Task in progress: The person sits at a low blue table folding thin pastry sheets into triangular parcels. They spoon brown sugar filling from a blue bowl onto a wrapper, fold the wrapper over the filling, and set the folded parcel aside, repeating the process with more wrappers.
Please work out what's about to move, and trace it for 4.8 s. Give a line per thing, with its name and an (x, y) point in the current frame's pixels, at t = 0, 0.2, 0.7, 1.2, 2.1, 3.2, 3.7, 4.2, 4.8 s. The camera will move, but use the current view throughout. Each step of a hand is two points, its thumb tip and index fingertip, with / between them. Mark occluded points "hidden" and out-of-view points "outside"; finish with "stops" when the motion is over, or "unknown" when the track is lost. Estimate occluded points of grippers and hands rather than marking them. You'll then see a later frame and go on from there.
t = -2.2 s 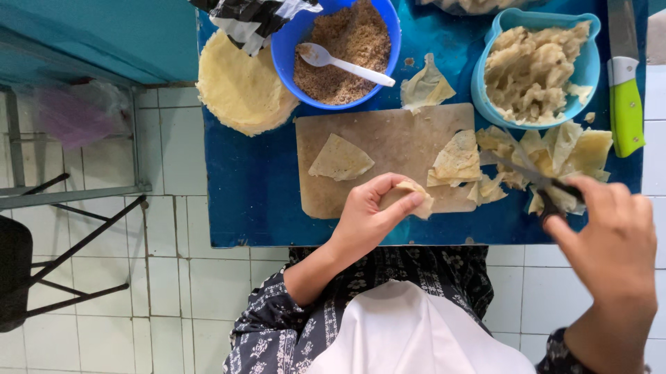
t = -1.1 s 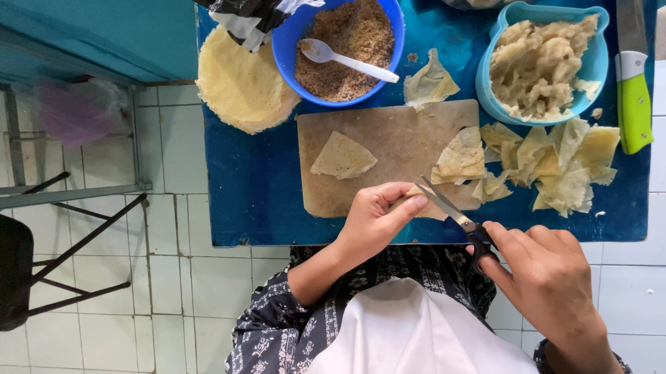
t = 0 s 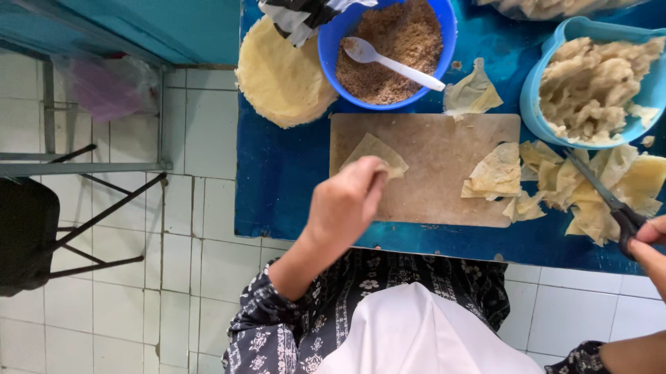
yellow triangular pastry wrapper: (496, 171) (496, 171) (496, 171) (496, 171) (488, 184) (452, 184) (424, 202) (375, 180) (372, 178)
left hand: (383, 176)/(380, 168) (373, 169)/(375, 155) (374, 177)/(371, 158) (355, 171)/(357, 157) (459, 187)/(453, 171) (447, 193)/(456, 173) (411, 220)/(406, 172) (369, 181)/(367, 172) (358, 183)/(353, 183)
right hand: (625, 241)/(636, 245) (625, 224)/(627, 222) (398, 171)/(396, 159) (421, 175)/(426, 166) (498, 195)/(503, 184) (557, 194)/(564, 181) (454, 196)/(443, 182) (404, 178)/(403, 170) (464, 191)/(472, 182)

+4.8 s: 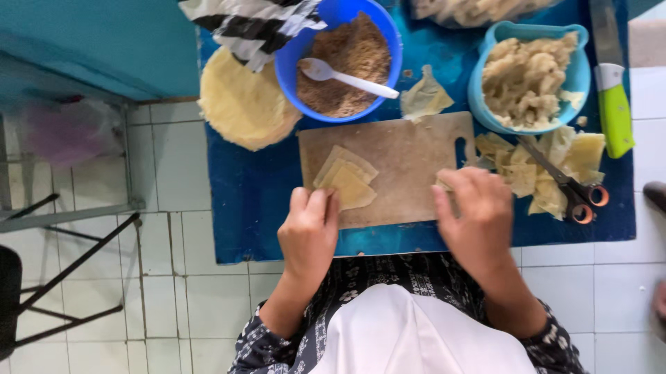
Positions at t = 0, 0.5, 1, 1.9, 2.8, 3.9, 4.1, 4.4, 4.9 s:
pale crumpled pastry wrapper: (426, 97) (426, 97) (426, 97) (426, 97) (426, 97) (429, 88) (440, 100) (434, 144) (444, 154)
torn yellow pastry sheet: (585, 155) (585, 155) (576, 149) (458, 177) (461, 179) hidden hidden hidden hidden
left hand: (336, 195)/(330, 196) (446, 207)/(455, 178) (470, 204)/(506, 172) (433, 196)/(442, 170) (405, 174)/(417, 161) (415, 79)/(411, 79) (423, 105)/(419, 99) (425, 160)/(423, 132) (431, 167)/(426, 161)
right hand: (436, 189)/(442, 179) (549, 187)/(555, 175) (548, 160)/(560, 157) (460, 182)/(461, 167) (493, 173)/(492, 164) (559, 143)/(562, 128) (532, 154)/(536, 137) (450, 146)/(451, 131) (544, 152)/(546, 137)

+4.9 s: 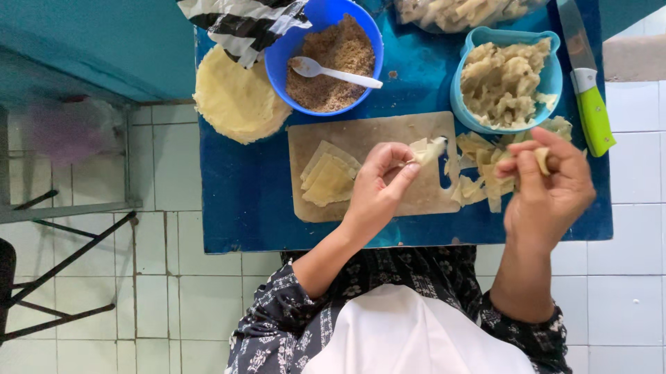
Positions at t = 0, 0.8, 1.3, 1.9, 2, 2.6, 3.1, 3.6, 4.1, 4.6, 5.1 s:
white plastic spoon: (334, 74) (334, 74) (334, 74) (334, 74) (334, 74) (334, 74) (336, 60) (344, 67) (399, 79) (456, 193) (450, 200)
pale crumpled pastry wrapper: (427, 152) (418, 181) (414, 180) (415, 181) (415, 179) (416, 179) (424, 177) (419, 180) (416, 179) stops
left hand: (417, 166)/(414, 161) (400, 192)/(397, 172) (394, 184)/(385, 182) (399, 181)/(383, 180) (401, 182)/(383, 179) (401, 181)/(394, 177) (422, 180)/(410, 176) (413, 180)/(413, 171) (404, 185)/(403, 169) (396, 188)/(396, 173) (400, 188)/(398, 163)
right hand: (526, 154)/(528, 139) (490, 138)/(497, 135) (448, 187)/(412, 161) (463, 173)/(422, 151) (460, 172)/(426, 149) (472, 156)/(466, 141) (364, 59)/(369, 47) (385, 46)/(374, 58) (480, 68)/(457, 80) (513, 215)/(497, 208) (486, 233)/(482, 219)

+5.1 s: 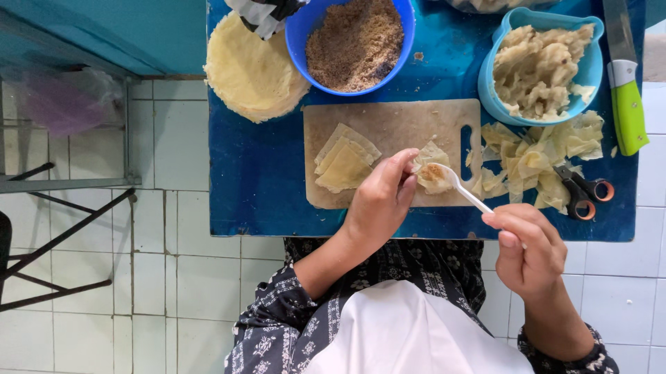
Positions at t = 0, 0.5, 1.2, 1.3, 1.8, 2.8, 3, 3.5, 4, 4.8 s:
white plastic spoon: (466, 193) (467, 192) (433, 66) (388, 23) (369, 31) stops
left hand: (413, 179)/(414, 152) (417, 179)/(416, 145) (425, 178)/(430, 146) (424, 178)/(428, 151) (430, 181)/(428, 169) (427, 181)/(426, 160) (428, 182)/(426, 150) (426, 182)/(424, 153) (420, 191)/(431, 171) (417, 180)/(422, 172)
right hand: (503, 229)/(498, 215) (512, 226)/(504, 215) (505, 74)/(481, 73) (428, 20)/(423, 14) (455, 171)/(470, 172) (440, 176)/(458, 146) (444, 178)/(454, 159) (435, 181)/(440, 172) (448, 201)/(440, 181) (439, 174)/(442, 168)

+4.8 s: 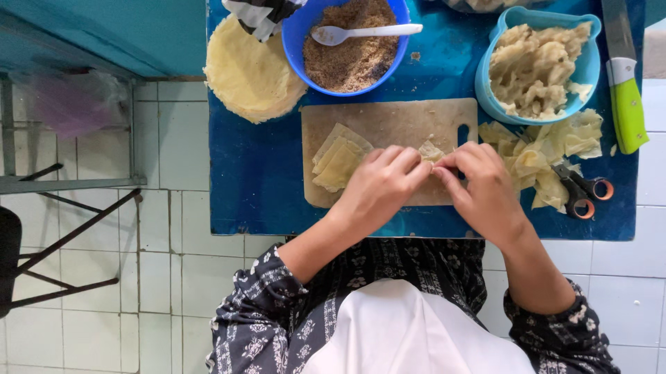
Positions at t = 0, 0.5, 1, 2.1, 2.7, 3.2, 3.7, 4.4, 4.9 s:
pale crumpled pastry wrapper: (430, 156) (425, 156) (429, 152) hidden (464, 77) hidden hidden hidden hidden
left hand: (416, 179)/(421, 171) (417, 175)/(420, 164) (412, 167)/(414, 160) (408, 159)/(425, 119) (327, 154)/(316, 122) (337, 152)/(331, 143) (341, 179)/(332, 178) (462, 171)/(470, 147) (463, 183)/(499, 158)
right hand: (438, 173)/(441, 167) (429, 176)/(435, 168) (428, 172)/(429, 162) (445, 154)/(437, 125) (476, 89)/(472, 79) (445, 117)/(441, 112) (505, 173)/(515, 158) (504, 193)/(510, 173) (582, 137)/(583, 134)

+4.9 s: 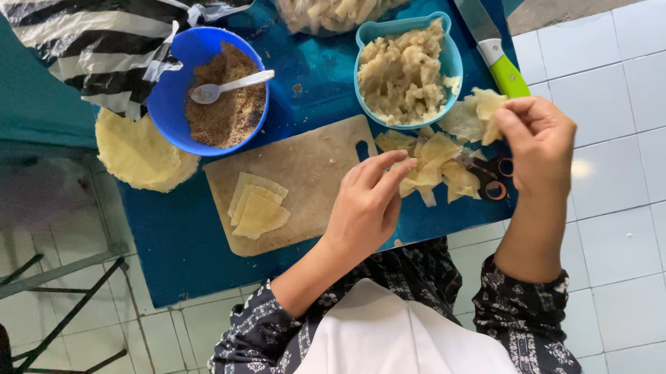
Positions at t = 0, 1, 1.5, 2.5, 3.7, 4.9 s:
ragged pastry wrapper piece: (490, 112) (466, 136) (458, 169) (480, 160) (332, 172) (327, 182)
small pastry scrap: hidden hidden hidden hidden (411, 178) (458, 152)
left hand: (393, 190)/(413, 160) (400, 188)/(410, 168) (432, 186)/(431, 156) (422, 170)/(426, 156) (366, 194)/(360, 174) (421, 187)/(423, 176)
right hand: (499, 111)/(499, 108) (512, 118)/(512, 119) (483, 141)/(483, 132) (507, 157)/(499, 148) (420, 186)/(424, 179) (471, 137)/(478, 140)

